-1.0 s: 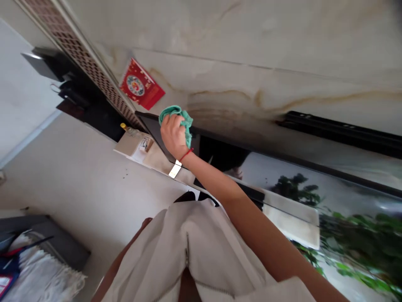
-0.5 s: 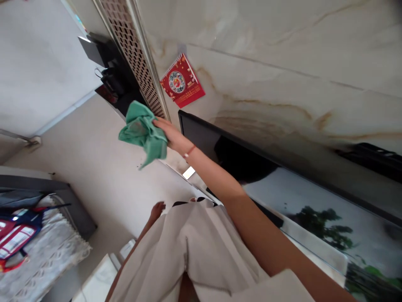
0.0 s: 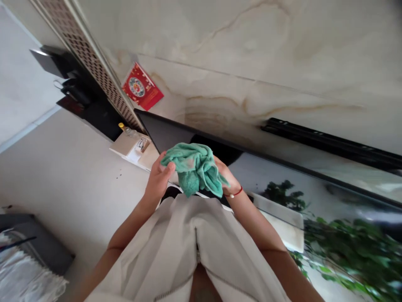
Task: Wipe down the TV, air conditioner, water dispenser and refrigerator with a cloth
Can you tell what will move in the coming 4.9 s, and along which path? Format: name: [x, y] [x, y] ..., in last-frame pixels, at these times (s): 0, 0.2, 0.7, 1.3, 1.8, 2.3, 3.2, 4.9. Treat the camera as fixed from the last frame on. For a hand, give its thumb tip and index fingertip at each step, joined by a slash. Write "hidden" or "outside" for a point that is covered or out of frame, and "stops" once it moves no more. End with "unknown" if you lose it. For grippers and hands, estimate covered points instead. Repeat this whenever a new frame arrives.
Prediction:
green cloth: [193, 167] [219, 170] [243, 174] [249, 157] [200, 137] [147, 116] outside outside
left hand: [175, 159]/[179, 158] [209, 162]/[200, 165] [215, 185]/[211, 184] [202, 142]/[195, 132] [164, 152]/[165, 149] [154, 170]/[154, 169] [342, 245]/[310, 240] outside
right hand: [205, 161]/[193, 159] [230, 171]/[215, 170] [242, 147]/[242, 147] [238, 136]/[237, 127] [191, 136]/[191, 126] [148, 113]/[143, 111] outside outside

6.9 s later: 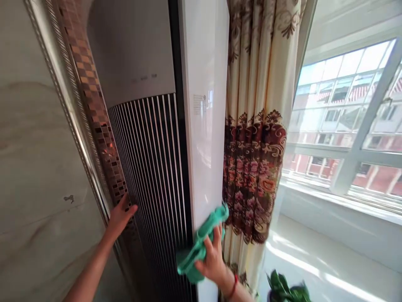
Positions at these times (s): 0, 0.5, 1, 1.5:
green cloth: [202, 242] [201, 115] outside [122, 72]
left hand: [137, 201]/[135, 192] [143, 200]/[137, 190] [153, 201]/[152, 183] [154, 203]/[155, 186]
right hand: [189, 259]/[190, 230] [191, 111]/[199, 58] [128, 25]/outside [119, 104]/[113, 78]

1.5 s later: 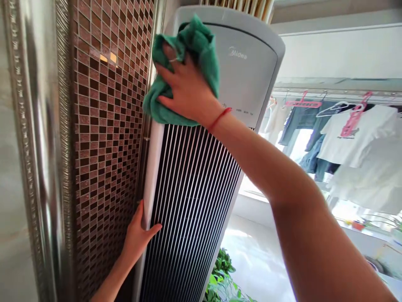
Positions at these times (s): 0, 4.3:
green cloth: [183, 74] [173, 198]
left hand: [156, 220]/[143, 200] outside
right hand: [157, 100]/[155, 65] [140, 261]/[139, 248]

